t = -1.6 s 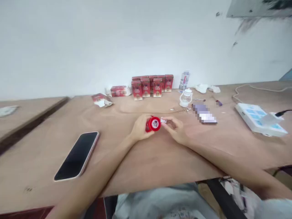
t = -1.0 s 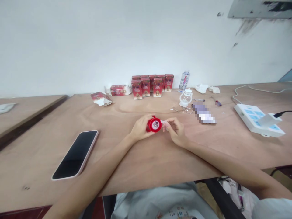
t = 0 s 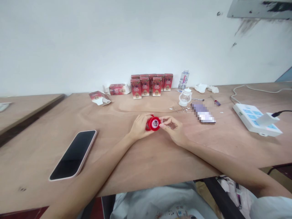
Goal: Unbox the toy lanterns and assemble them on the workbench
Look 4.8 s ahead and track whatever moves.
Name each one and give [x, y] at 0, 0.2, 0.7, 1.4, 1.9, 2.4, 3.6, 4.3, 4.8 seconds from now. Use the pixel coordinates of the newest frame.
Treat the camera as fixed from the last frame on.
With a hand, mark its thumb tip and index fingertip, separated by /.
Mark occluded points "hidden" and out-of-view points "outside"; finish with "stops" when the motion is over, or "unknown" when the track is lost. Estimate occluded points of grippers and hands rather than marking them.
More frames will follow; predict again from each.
right hand: [161, 126]/[165, 127] [160, 126]/[162, 120] [163, 121]/[161, 116] [160, 129]/[158, 129] [161, 130]/[156, 127] [162, 123]/[160, 123] [161, 127]/[160, 129] [158, 133]/[158, 121] [162, 128]/[159, 127]

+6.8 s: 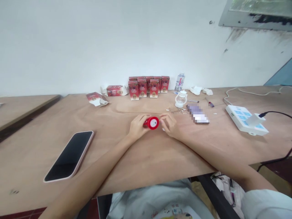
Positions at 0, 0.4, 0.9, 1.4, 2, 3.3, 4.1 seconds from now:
right hand: [162, 121]/[160, 121] [170, 112]/[166, 110] [165, 113]/[163, 113] [156, 129]/[154, 128] [157, 126]/[155, 126] [154, 129]/[154, 129] [154, 127]/[154, 128]

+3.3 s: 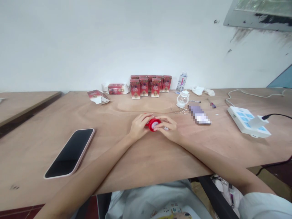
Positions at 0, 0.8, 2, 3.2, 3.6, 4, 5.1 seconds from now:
red toy lantern: [153, 124] [153, 124] [151, 117] [144, 114] [144, 115] [144, 115] [141, 112]
small white plastic scrap: [166, 128] [166, 128] hidden [157, 118] stops
left hand: [155, 126]/[154, 118] [154, 125]/[155, 118] [151, 124]/[150, 116] [149, 122]/[140, 114] [148, 122]/[139, 111] [147, 123]/[140, 112] [143, 112]/[140, 109]
right hand: [155, 128]/[155, 129] [155, 127]/[155, 128] [154, 129]/[154, 123] [158, 119]/[157, 113] [177, 111]/[180, 108] [169, 115]/[169, 111] [172, 116]/[167, 111]

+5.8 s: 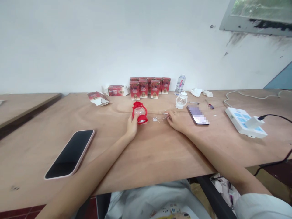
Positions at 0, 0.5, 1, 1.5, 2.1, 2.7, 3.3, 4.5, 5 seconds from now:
red toy lantern: [140, 113] [131, 113] [132, 111] [142, 111] [145, 112] [138, 110] [82, 114] [142, 116] [144, 119]
thin metal wire handle: hidden hidden [161, 119] hidden hidden [172, 110] [170, 112] [160, 115] [159, 116]
left hand: [139, 112]/[141, 113] [126, 108]/[133, 111] [136, 111]/[134, 109] [146, 117]/[139, 111] [147, 117]/[142, 115] [139, 113]/[134, 113] [82, 116]/[83, 120] [141, 114]/[137, 116] [142, 116]/[143, 118]
right hand: [168, 118]/[166, 116] [170, 117]/[167, 116] [162, 121]/[162, 121] [160, 121]/[157, 121] [162, 120]/[157, 119] [168, 117]/[169, 110] [169, 115]/[169, 112] [163, 116]/[165, 114] [160, 118]/[160, 114]

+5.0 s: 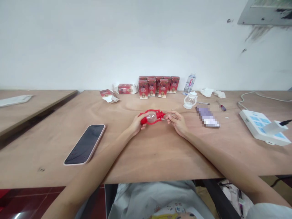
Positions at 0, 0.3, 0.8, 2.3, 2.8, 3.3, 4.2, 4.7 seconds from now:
red toy lantern: [151, 117] [150, 115] [152, 117] [156, 120] [156, 120] [155, 119] [156, 122] [157, 122]
thin metal wire handle: [167, 115] [165, 114] [167, 115] [168, 117] [169, 117] [168, 118] [170, 121] [170, 119]
left hand: [150, 113]/[151, 115] [148, 112]/[149, 114] [150, 113]/[151, 115] [155, 118]/[150, 119] [154, 117]/[150, 119] [154, 117]/[150, 118] [152, 118]/[152, 120] [155, 121]/[151, 119]
right hand: [168, 116]/[168, 112] [166, 118]/[166, 115] [168, 117]/[168, 116] [168, 116]/[167, 115] [168, 117]/[167, 116] [168, 117]/[167, 116] [169, 122]/[162, 120] [169, 117]/[167, 120]

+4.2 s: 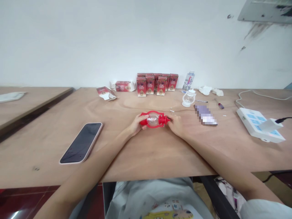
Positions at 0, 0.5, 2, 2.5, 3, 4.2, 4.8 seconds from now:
red toy lantern: [154, 120] [155, 120] [159, 117] [161, 115] [161, 114] [157, 102] [157, 101]
flattened red lantern box: [106, 93] [106, 93] [106, 93] [106, 93] [106, 93] [111, 89] [126, 109]
left hand: [150, 116]/[150, 119] [153, 119]/[149, 117] [158, 125]/[154, 113] [117, 99]/[110, 99] [120, 93]/[121, 94] [113, 95]/[116, 93] [136, 116]/[138, 110]
right hand: [167, 120]/[160, 119] [167, 115]/[165, 118] [158, 123]/[161, 112] [164, 118]/[171, 105] [165, 121]/[170, 109] [155, 104]/[161, 95] [155, 108]/[164, 95]

